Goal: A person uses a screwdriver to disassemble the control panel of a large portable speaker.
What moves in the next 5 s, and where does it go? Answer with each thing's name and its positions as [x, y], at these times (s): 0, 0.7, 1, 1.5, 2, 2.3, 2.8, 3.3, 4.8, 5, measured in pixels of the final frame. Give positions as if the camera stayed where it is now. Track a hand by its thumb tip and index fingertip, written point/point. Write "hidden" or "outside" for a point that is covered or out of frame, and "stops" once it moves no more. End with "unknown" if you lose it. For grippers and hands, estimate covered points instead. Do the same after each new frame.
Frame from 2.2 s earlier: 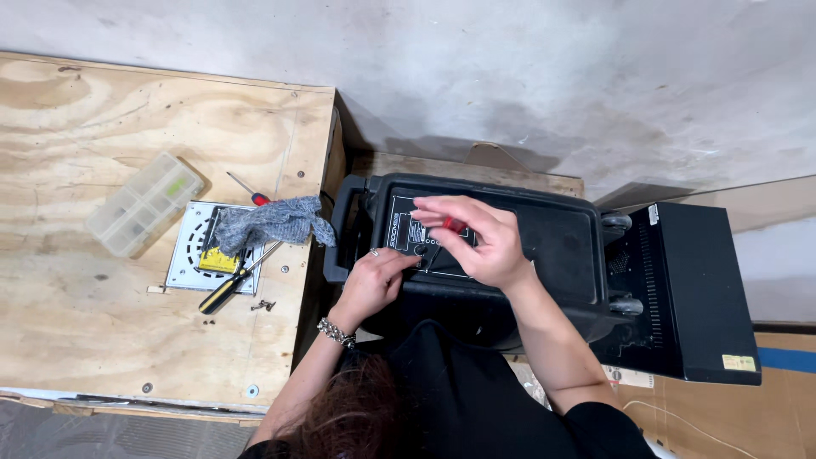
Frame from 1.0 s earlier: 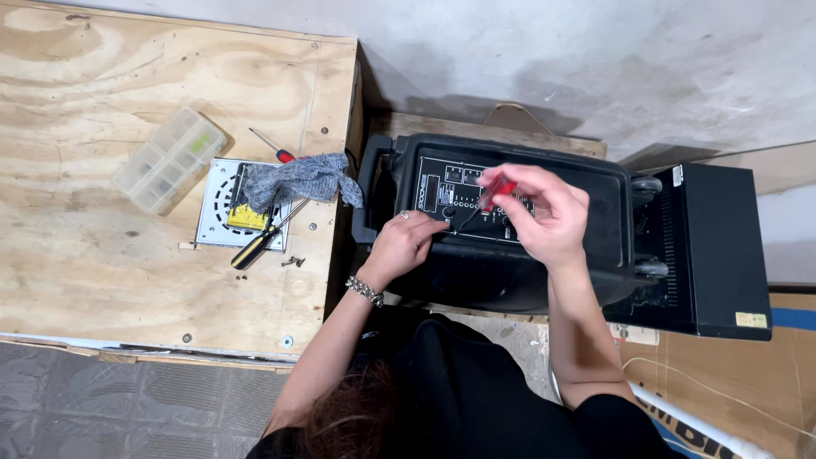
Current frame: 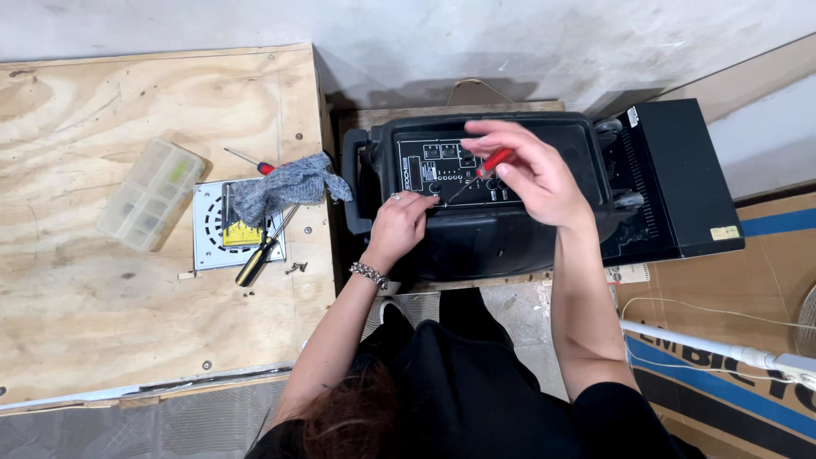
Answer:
large red-handled screwdriver: [483, 171] [474, 173] [479, 173] [477, 170] [476, 172] [464, 179] [540, 153] [478, 174] [284, 271] [286, 231]
left hand: [421, 207]/[436, 203] [422, 203]/[438, 199] [421, 203]/[439, 197] [418, 200]/[437, 195] [417, 200]/[436, 195] [417, 200]/[437, 194] [405, 204]/[423, 190] [322, 298]/[328, 280] [307, 376]/[311, 357] [312, 364]/[319, 345]
right hand: [495, 165]/[476, 144] [496, 169]/[493, 166] [494, 162]/[507, 162] [489, 161]/[503, 164] [493, 170]/[504, 172] [491, 178]/[487, 170] [550, 165]/[549, 151] [450, 178]/[480, 192] [305, 277]/[300, 271] [308, 258]/[303, 252]

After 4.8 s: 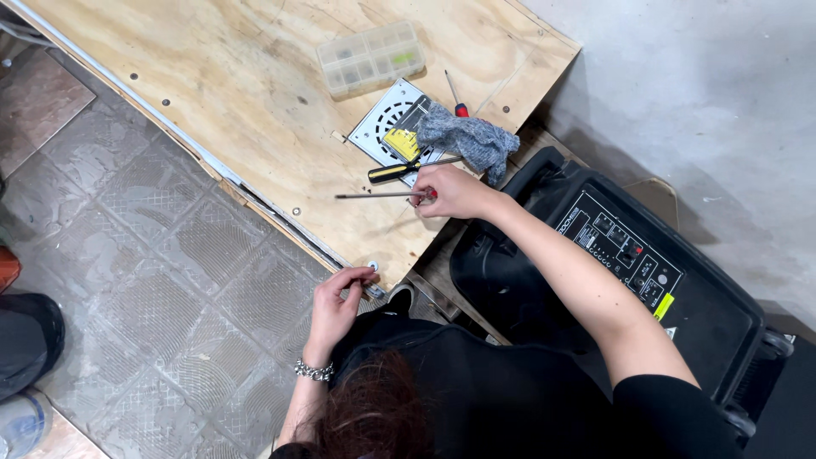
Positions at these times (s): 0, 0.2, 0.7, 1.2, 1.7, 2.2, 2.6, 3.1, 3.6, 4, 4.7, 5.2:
large red-handled screwdriver: [411, 194] [448, 166] [674, 220] [665, 271] [618, 276] [596, 273] [627, 273] [783, 319] outside [761, 305] [741, 293] [742, 303]
left hand: [358, 282]/[376, 273] [370, 278]/[389, 269] [508, 269]/[531, 278] [574, 323]/[606, 294] [571, 323]/[602, 292] [571, 323]/[602, 291] [568, 323]/[601, 292] [571, 324]/[612, 296] [559, 315]/[610, 291] [557, 315]/[609, 291] [565, 323]/[603, 296] [567, 323]/[605, 297]
right hand: [421, 212]/[420, 204] [444, 200]/[444, 193] [616, 240]/[623, 220] [639, 301]/[643, 293] [612, 304]/[615, 301] [599, 298]/[602, 297] [616, 296]/[624, 290] [786, 338]/[789, 336] outside [768, 294]/[774, 293] [748, 289]/[753, 277] [746, 299]/[743, 285]

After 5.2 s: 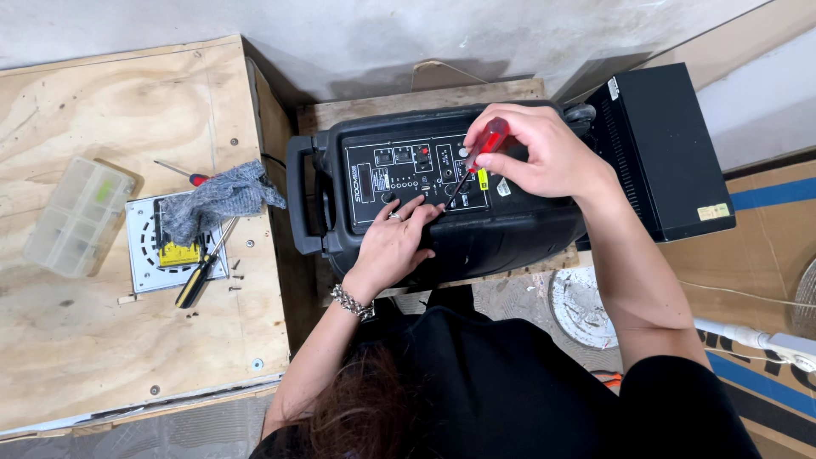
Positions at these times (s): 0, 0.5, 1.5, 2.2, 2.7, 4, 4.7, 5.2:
right hand: [474, 153]/[464, 144] [454, 147]/[453, 135] [474, 153]/[465, 120] [459, 160]/[462, 126] [477, 157]/[456, 141] [466, 121]/[456, 128] [449, 142]/[448, 131] [464, 179]/[446, 163]

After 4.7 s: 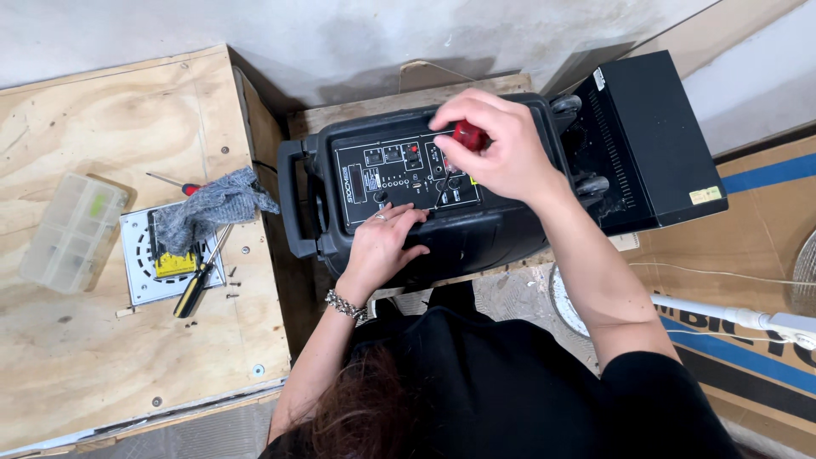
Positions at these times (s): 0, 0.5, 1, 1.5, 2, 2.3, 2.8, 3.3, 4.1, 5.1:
right hand: [434, 136]/[432, 126] [450, 172]/[431, 157] [461, 160]/[434, 157] [440, 157]/[435, 159] [436, 162]/[443, 137] [441, 166]/[436, 160] [433, 137]/[432, 121] [441, 172]/[441, 152] [437, 160]/[448, 147] [458, 164]/[437, 148]

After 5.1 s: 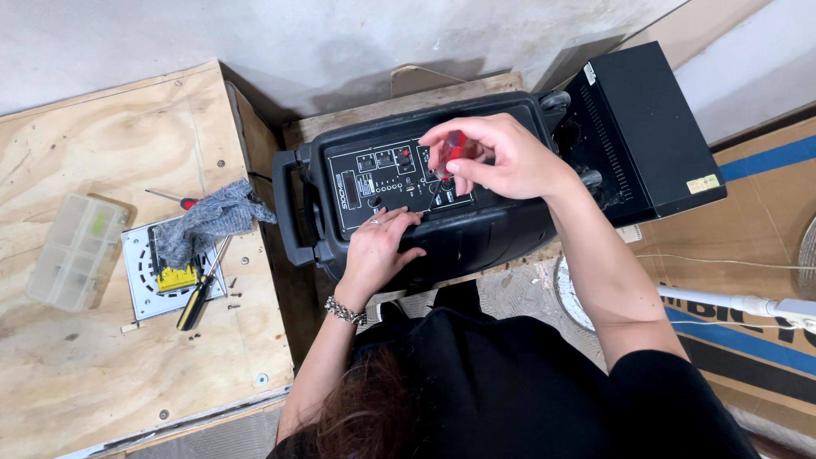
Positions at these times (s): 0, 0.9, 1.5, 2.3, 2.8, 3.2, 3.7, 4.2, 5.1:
large red-handled screwdriver: [449, 158] [411, 131] [278, 233] [272, 238] [396, 120] [426, 124] [414, 126] [406, 124] [432, 40]
left hand: [419, 255]/[416, 224] [368, 292]/[363, 284] [319, 365]/[318, 358] [309, 366]/[307, 359] [391, 277]/[387, 257] [452, 254]/[429, 193] [443, 245]/[418, 189] [443, 243]/[418, 188] [447, 239]/[419, 187]
right hand: [446, 164]/[424, 150] [388, 137]/[397, 136] [258, 283]/[255, 276] [258, 290]/[251, 286] [395, 145]/[406, 136] [431, 140]/[444, 132] [422, 135]/[425, 131] [415, 135]/[419, 130] [399, 45]/[425, 46]

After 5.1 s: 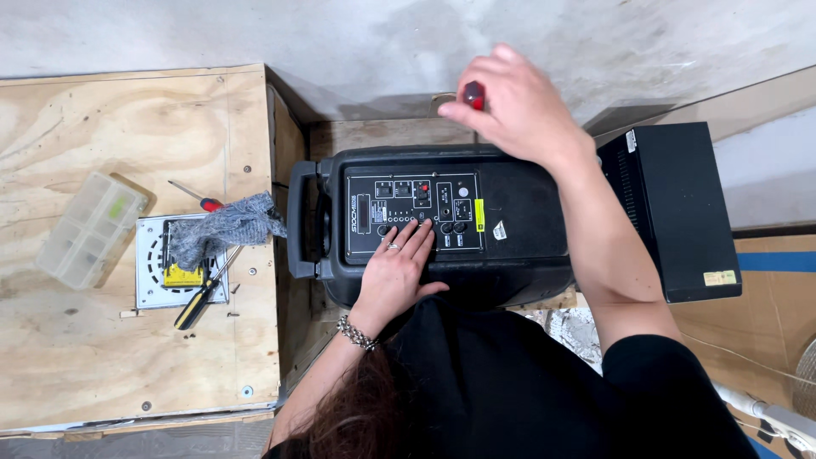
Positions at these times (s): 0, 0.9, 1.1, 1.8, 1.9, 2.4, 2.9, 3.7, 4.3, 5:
large red-handled screwdriver: [474, 108] [466, 133] [466, 133] [470, 132] [469, 133] [470, 132] [471, 132] [477, 132] stops
left hand: [448, 288]/[432, 232] [448, 289]/[431, 233] [448, 289]/[431, 233] [448, 289]/[431, 233] [448, 290]/[432, 234] [449, 290]/[432, 234] [449, 290]/[432, 234] [420, 180]/[430, 153] [426, 174]/[430, 151] [429, 176]/[430, 153]
right hand: [440, 110]/[467, 109] [447, 119]/[460, 132] [446, 119]/[459, 132] [453, 116]/[463, 131] [452, 118]/[462, 133] [453, 116]/[463, 132] [456, 116]/[464, 131] [471, 111]/[473, 129] stops

